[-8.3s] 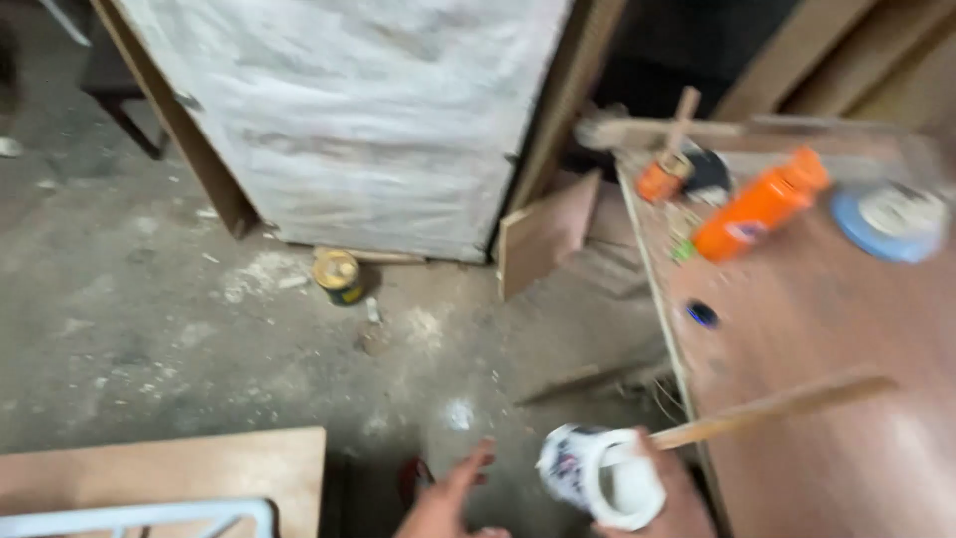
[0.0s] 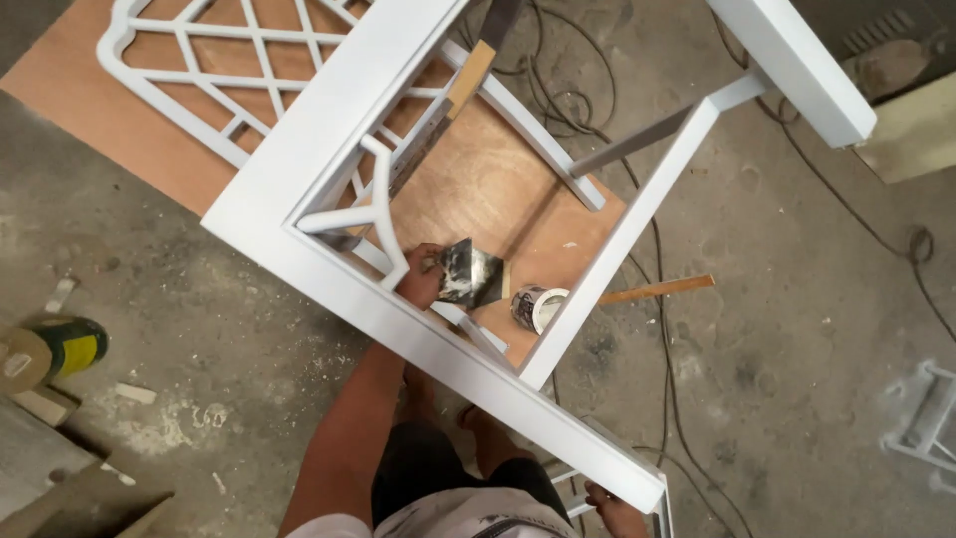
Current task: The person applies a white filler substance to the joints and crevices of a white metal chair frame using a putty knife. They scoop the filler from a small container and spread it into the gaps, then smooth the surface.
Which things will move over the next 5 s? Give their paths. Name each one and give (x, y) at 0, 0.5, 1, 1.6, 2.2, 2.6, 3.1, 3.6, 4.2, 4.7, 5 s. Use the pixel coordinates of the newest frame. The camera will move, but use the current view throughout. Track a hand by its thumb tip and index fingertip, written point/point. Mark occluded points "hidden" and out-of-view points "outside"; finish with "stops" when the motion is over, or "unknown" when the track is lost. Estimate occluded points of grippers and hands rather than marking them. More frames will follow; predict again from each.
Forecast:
shiny filler-smeared putty knife: (456, 272) (445, 265) (447, 263) (379, 392) outside (468, 458) (459, 443) (385, 521) (442, 498) (504, 481) (611, 429)
dark putty knife with wooden grip: (487, 279) (492, 286) (490, 289) (497, 377) (508, 498) (604, 481) (604, 496) (577, 439) (615, 429) (631, 428) (675, 412)
left hand: (438, 267)/(442, 254) (487, 269)/(491, 254) (492, 266)/(491, 265) (378, 331)/(370, 319) (489, 491)/(487, 466) (478, 417)/(477, 371) (464, 410)/(453, 403) (388, 499)/(367, 485) (439, 466)/(439, 453) (546, 450)/(512, 445) (637, 383)/(610, 337)

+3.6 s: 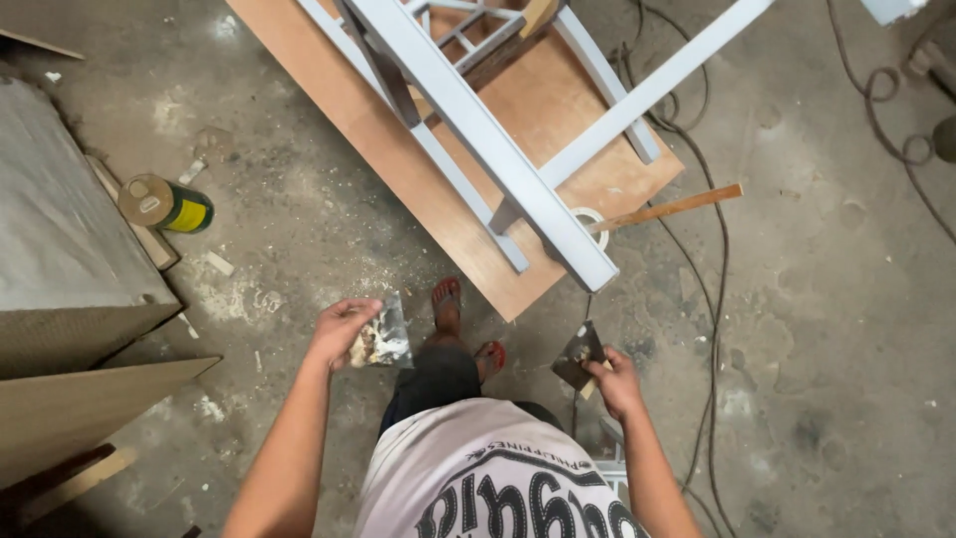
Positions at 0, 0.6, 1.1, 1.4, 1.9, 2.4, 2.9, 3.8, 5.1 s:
long wooden stirring stick: (666, 209) (666, 209) (666, 209) (666, 209) (669, 236) (611, 256) (596, 255) (631, 286) (578, 263)
shiny filler-smeared putty knife: (381, 335) (434, 337) (494, 347) (610, 327) (651, 286) (618, 303) (616, 311) (656, 351) (609, 311)
dark putty knife with wooden grip: (580, 359) (622, 363) (642, 379) (695, 381) (700, 361) (665, 299) (618, 268) (614, 261) (637, 259)
left hand: (388, 309)/(375, 306) (439, 305)/(443, 301) (541, 327)/(511, 324) (646, 287)/(630, 242) (680, 248)/(659, 239) (637, 243)/(601, 249) (615, 246)/(601, 265) (657, 275)/(647, 295) (602, 256)/(607, 266)
right hand: (585, 363)/(588, 360) (626, 364)/(632, 351) (657, 387)/(659, 375) (698, 372)/(703, 367) (707, 354)/(706, 349) (668, 298)/(661, 284) (625, 279)/(620, 265) (621, 258)/(609, 251) (646, 251)/(634, 239)

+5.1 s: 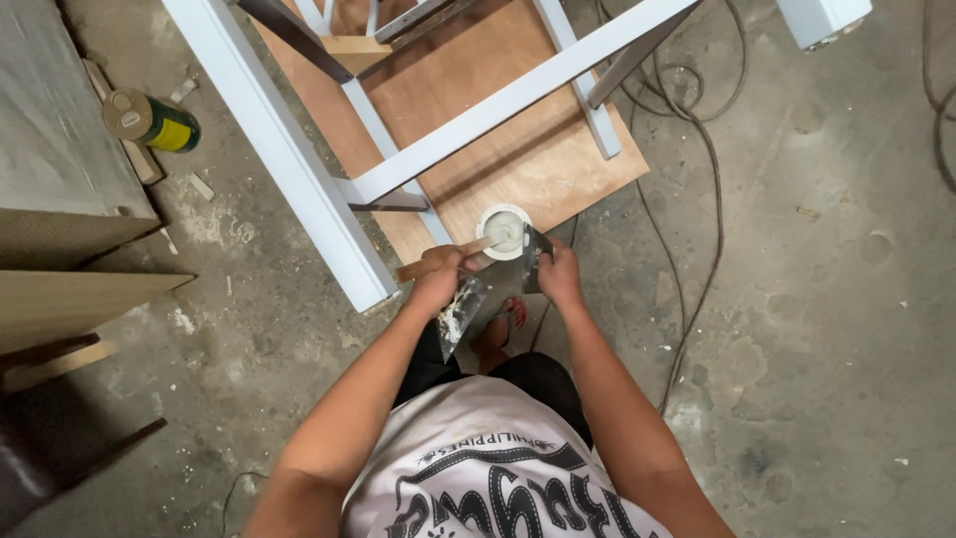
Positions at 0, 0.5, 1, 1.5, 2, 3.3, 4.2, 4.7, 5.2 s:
long wooden stirring stick: (448, 256) (433, 311) (461, 304) (516, 288) stops
shiny filler-smeared putty knife: (460, 312) (426, 385) (447, 373) (474, 351) (376, 351) (102, 378) (165, 324) (162, 318) (96, 209)
dark putty knife with wooden grip: (535, 259) (520, 264) (507, 273) (532, 338) (464, 334) (118, 391) (321, 347) (236, 288) (3, 153)
left hand: (462, 253)/(476, 264) (442, 309)/(448, 317) (466, 316)/(464, 323) (510, 300)/(492, 286) (367, 349)/(353, 349) (95, 381)/(104, 398) (158, 326)/(158, 335) (138, 308)/(131, 287) (50, 171)/(85, 175)
right hand: (543, 252)/(540, 237) (528, 262)/(524, 250) (517, 267)/(518, 255) (513, 317)/(510, 307) (475, 351)/(468, 322) (142, 432)/(105, 424) (328, 346)/(323, 335) (255, 309)/(262, 302) (33, 185)/outside

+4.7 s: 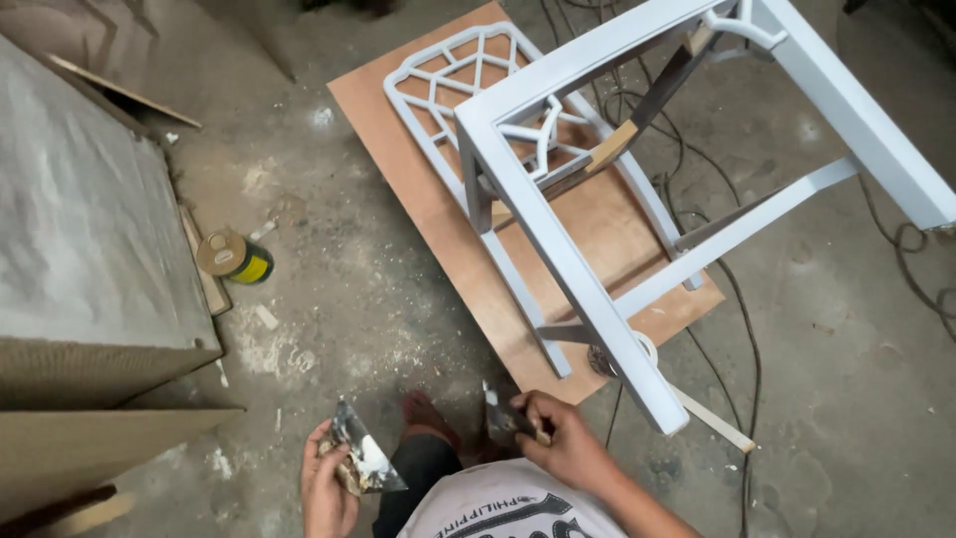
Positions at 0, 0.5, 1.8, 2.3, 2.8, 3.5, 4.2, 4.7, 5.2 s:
shiny filler-smeared putty knife: (360, 453) (310, 347) (386, 198) (420, 152) (440, 151) (442, 157) (437, 158) (440, 146) (437, 142)
dark putty knife with wooden grip: (506, 417) (477, 312) (602, 163) (586, 153) (587, 182) (585, 169) (602, 152) (608, 104) (586, 104)
left hand: (343, 444)/(329, 422) (282, 314)/(300, 316) (413, 141)/(412, 144) (459, 100)/(468, 118) (470, 106)/(457, 144) stops
right hand: (521, 436)/(541, 429) (484, 334)/(458, 288) (611, 180)/(604, 147) (589, 170)/(612, 182) (590, 199)/(583, 178) (596, 189)/(576, 172) (606, 180)/(595, 142) (617, 125)/(598, 100) (592, 128)/(585, 96)

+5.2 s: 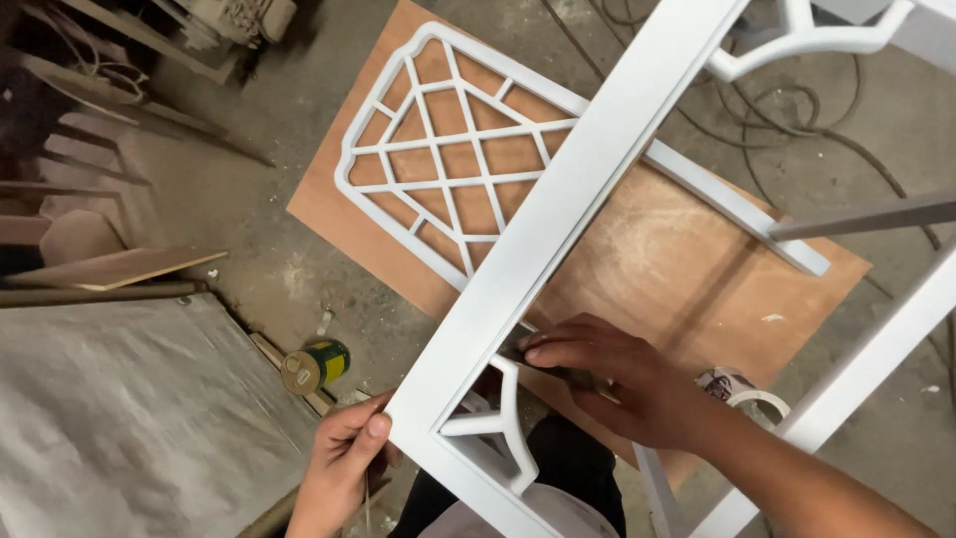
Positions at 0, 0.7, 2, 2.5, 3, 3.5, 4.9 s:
shiny filler-smeared putty knife: (366, 501) (362, 480) hidden hidden (360, 493) (365, 522) (345, 424)
dark putty knife with wooden grip: (541, 356) (557, 305) (571, 299) (574, 302) (586, 304) (584, 306) (501, 440)
left hand: (385, 418)/(402, 439) (381, 416)/(411, 396) (381, 420)/(408, 390) (383, 418)/(412, 390) (385, 414)/(395, 444) (388, 415)/(393, 454) (415, 372)/(458, 299)
right hand: (566, 387)/(532, 359) (574, 358)/(537, 341) (571, 368)/(531, 352) (553, 366)/(530, 351) (569, 375)/(531, 364) (570, 378)/(522, 369) (524, 513)/(503, 420)

